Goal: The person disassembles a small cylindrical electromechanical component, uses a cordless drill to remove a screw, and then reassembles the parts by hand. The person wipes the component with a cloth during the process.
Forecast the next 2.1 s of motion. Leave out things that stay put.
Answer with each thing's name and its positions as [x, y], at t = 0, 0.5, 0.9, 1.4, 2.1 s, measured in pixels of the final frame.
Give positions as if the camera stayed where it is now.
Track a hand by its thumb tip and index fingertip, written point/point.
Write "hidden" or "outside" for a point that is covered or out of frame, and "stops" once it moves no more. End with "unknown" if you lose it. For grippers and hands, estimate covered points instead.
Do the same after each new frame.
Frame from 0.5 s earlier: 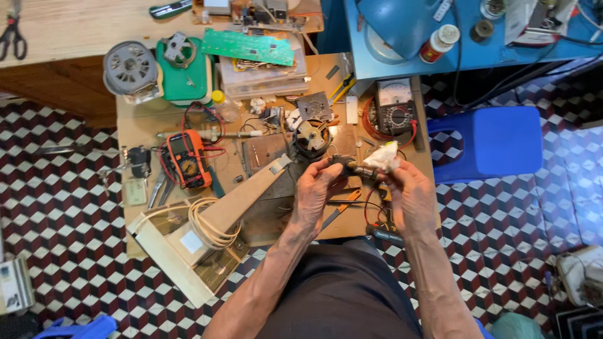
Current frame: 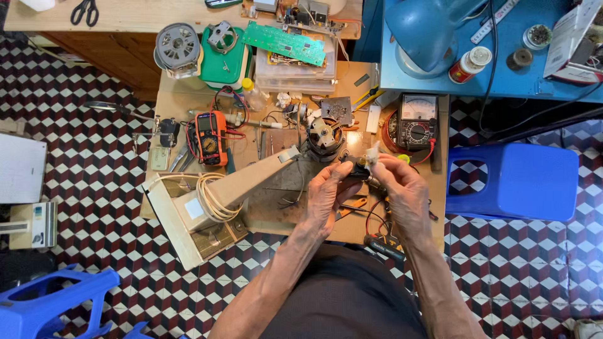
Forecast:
small black cylindrical motor component: [358, 169] [376, 172] [384, 168] [366, 170] [349, 180]
small white cloth: [373, 153] [385, 158] [395, 155] [382, 164] [351, 164]
left hand: [347, 167]/[348, 165] [364, 170]/[369, 167] [372, 159]/[373, 156] [356, 146]/[360, 146] [340, 141]/[353, 159]
right hand: [380, 165]/[376, 158] [392, 169]/[387, 162] [402, 164]/[398, 157] [387, 172]/[388, 165] [362, 176]/[358, 167]

